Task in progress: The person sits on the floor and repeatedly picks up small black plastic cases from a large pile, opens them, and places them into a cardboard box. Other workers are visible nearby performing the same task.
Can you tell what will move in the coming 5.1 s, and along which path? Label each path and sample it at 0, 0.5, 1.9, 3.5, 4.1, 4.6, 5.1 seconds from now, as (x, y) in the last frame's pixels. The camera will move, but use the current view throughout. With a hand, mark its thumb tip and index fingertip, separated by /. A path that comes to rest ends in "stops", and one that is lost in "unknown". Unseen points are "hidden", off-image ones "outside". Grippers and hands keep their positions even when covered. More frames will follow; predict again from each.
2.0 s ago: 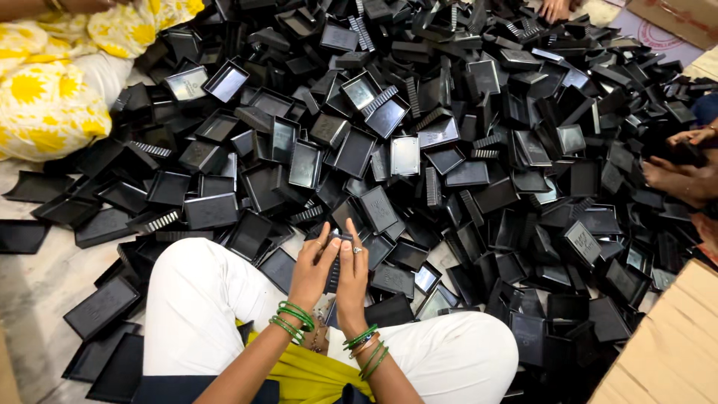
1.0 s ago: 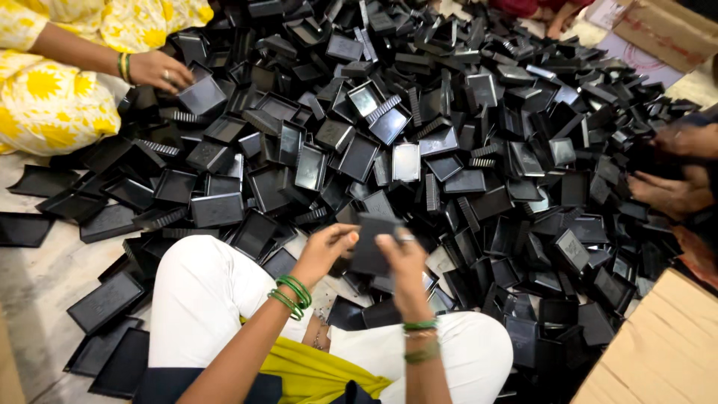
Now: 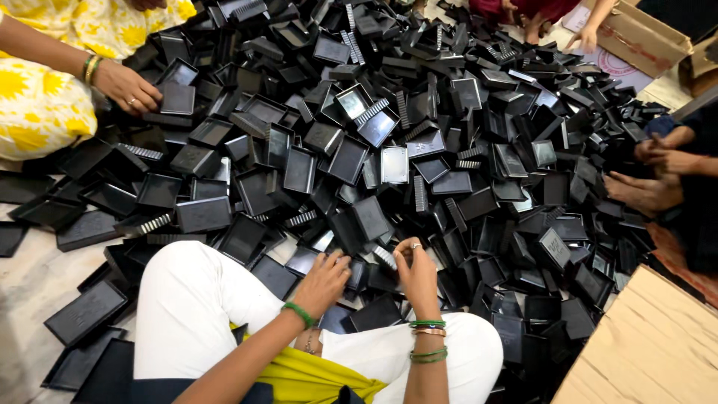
black plastic case half: (305, 263) (280, 261) (329, 255) hidden hidden hidden hidden
black plastic case half: hidden (356, 282) (346, 260) hidden hidden hidden hidden
black plastic case half: hidden hidden hidden (315, 259) (289, 267) (313, 277) (324, 261)
black ribbed plastic case half: hidden hidden hidden (391, 253) (339, 275) (333, 264) (333, 258)
left hand: (342, 283)/(346, 271) (277, 240)/(304, 233) (335, 245)/(330, 225) (309, 268)/(308, 256) (276, 241)/(302, 251) (311, 256)/(326, 256) (331, 260)/(320, 237)
right hand: (394, 255)/(398, 253) (356, 299)/(370, 271) (356, 247)/(349, 228) (429, 251)/(416, 252) (359, 263)/(352, 258) (342, 253)/(327, 253) (345, 254)/(335, 237)

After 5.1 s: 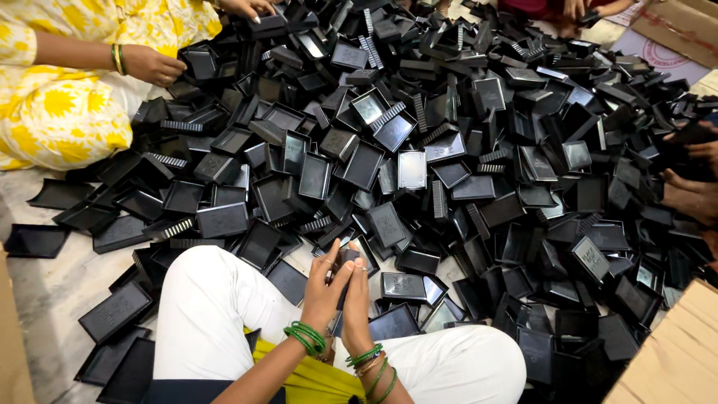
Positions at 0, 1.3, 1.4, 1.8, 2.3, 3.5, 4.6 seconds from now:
black plastic case half: (340, 267) (370, 258) (434, 248) hidden hidden hidden hidden
black ribbed plastic case half: (349, 265) (374, 259) (436, 251) hidden hidden hidden hidden
black plastic case half: (362, 165) (362, 165) (362, 165) (362, 165) (301, 212) hidden hidden
black ribbed plastic case half: hidden hidden hidden hidden (376, 223) (384, 262) (341, 263)
left hand: (348, 267)/(337, 243) (355, 251)/(357, 245) (359, 230)/(362, 224) (362, 203)/(362, 197) (290, 198)/(303, 197) (344, 271)/(326, 236) (338, 261)/(335, 230)
right hand: (360, 261)/(351, 244) (389, 249)/(385, 246) (466, 255)/(459, 246) (480, 228)/(477, 214) (370, 234)/(379, 221) (408, 242)/(385, 233) (365, 252)/(357, 232)

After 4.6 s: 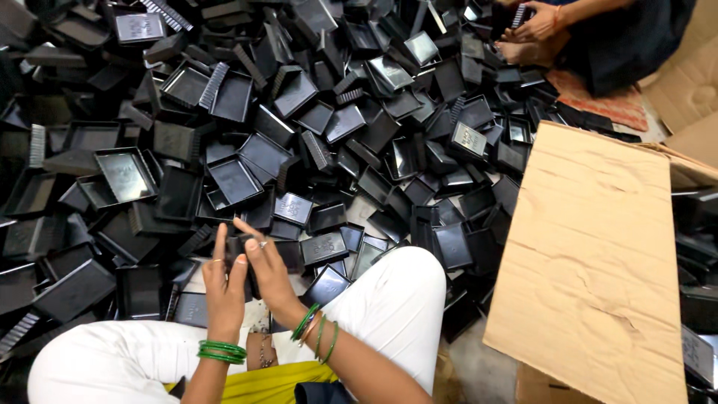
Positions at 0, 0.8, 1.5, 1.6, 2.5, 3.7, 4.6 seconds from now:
black ribbed plastic case half: (242, 260) (257, 252) (243, 263) (245, 264) (265, 257) hidden hidden
black plastic case half: (233, 260) (251, 252) (239, 264) (241, 265) (263, 257) hidden hidden
bunch of black plastic case halves: hidden hidden hidden hidden hidden (426, 276) (251, 153)
left hand: (241, 259)/(223, 230) (260, 255)/(231, 225) (230, 254)/(227, 231) (237, 251)/(228, 227) (260, 261)/(261, 245) (412, 313)/(422, 305) (224, 179)/(215, 166)
right hand: (255, 239)/(241, 222) (269, 231)/(253, 212) (253, 243)/(241, 222) (255, 240)/(243, 219) (263, 249)/(264, 234) (491, 244)/(529, 246) (271, 133)/(272, 112)

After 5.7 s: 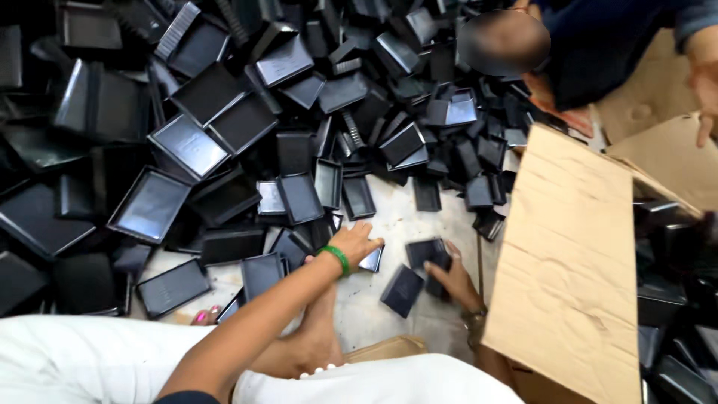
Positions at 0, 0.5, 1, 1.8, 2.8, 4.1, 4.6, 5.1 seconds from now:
black plastic case half: (479, 193) (479, 193) (485, 199) (445, 202) hidden hidden hidden hidden
black plastic case half: (402, 291) (402, 291) (402, 291) (364, 263) hidden hidden hidden hidden
black plastic case half: hidden hidden hidden hidden (309, 236) (282, 239) (251, 105) hidden
left hand: (361, 259)/(381, 241) (170, 142)/(150, 83) (179, 266)/(190, 222) (356, 259)/(369, 243) (299, 295)/(308, 267) (262, 259)/(261, 214) (191, 131)/(138, 73) outside
right hand: (422, 263)/(439, 237) (378, 160)/(390, 130) (476, 204)/(502, 194) (422, 203)/(456, 206) (357, 251)/(363, 243) (299, 251)/(294, 227) (268, 131)/(276, 103) (241, 137)/(214, 69)

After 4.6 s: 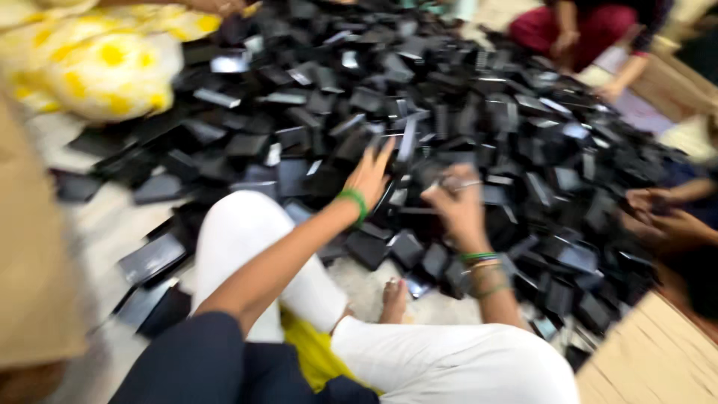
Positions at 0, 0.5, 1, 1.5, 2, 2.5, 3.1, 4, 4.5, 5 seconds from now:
black embossed plastic case lid: (151, 258) (151, 258) (151, 258) (137, 253) (140, 209) (353, 124) hidden hidden hidden hidden
black plastic case half: (166, 312) (166, 312) (186, 305) (158, 278) (162, 217) (350, 128) hidden hidden hidden hidden
black plastic case half: (140, 303) (154, 295) (166, 289) (181, 279) (150, 271) (117, 264) stops
black ribbed plastic case half: hidden hidden hidden hidden hidden (491, 153) (483, 243) (430, 243) (424, 234) (383, 246)
black plastic case half: hidden hidden hidden hidden hidden hidden hidden hidden (355, 243) (374, 245)
left hand: (387, 178)/(386, 139) (168, 265)/(146, 244) (196, 312)/(142, 259) (157, 268)/(145, 247) (145, 212)/(136, 195) (336, 119)/(340, 102) (361, 239)/(377, 231) (353, 236)/(361, 214) (356, 248)/(351, 228) (388, 244)/(380, 214)
right hand: (434, 198)/(447, 185) (448, 188)/(452, 153) (332, 266)/(325, 257) (314, 241)/(310, 235) (329, 180)/(330, 174) (483, 172)/(507, 156) (488, 253)/(489, 243) (462, 237)/(444, 217) (453, 227)/(439, 206) (401, 248)/(395, 229)

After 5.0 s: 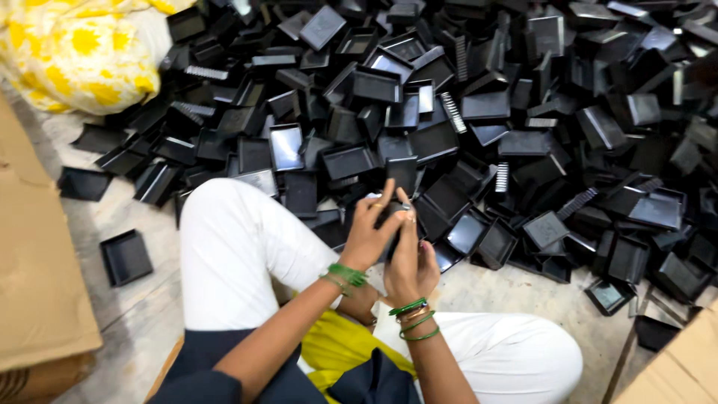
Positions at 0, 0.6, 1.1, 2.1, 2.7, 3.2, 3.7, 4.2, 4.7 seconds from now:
black plastic case half: hidden hidden hidden (382, 241) (374, 233) (430, 210) (453, 202) (454, 213) (412, 221)
black plastic case half: hidden hidden hidden hidden hidden hidden hidden (356, 205) (386, 194)
left hand: (401, 218)/(390, 183) (370, 212)/(366, 187) (345, 223)/(346, 212) (329, 367)/(325, 353) (354, 308)/(349, 307) (359, 351)/(375, 336) (341, 309)/(346, 300) (352, 223)/(354, 197) (380, 173)/(384, 166)
right hand: (413, 222)/(408, 199) (383, 227)/(393, 210) (414, 211)/(415, 209) (384, 261)/(383, 235) (368, 253)/(382, 212) (414, 208)/(440, 194) (462, 191)/(458, 182) (485, 203)/(462, 184) (443, 209)/(417, 194)

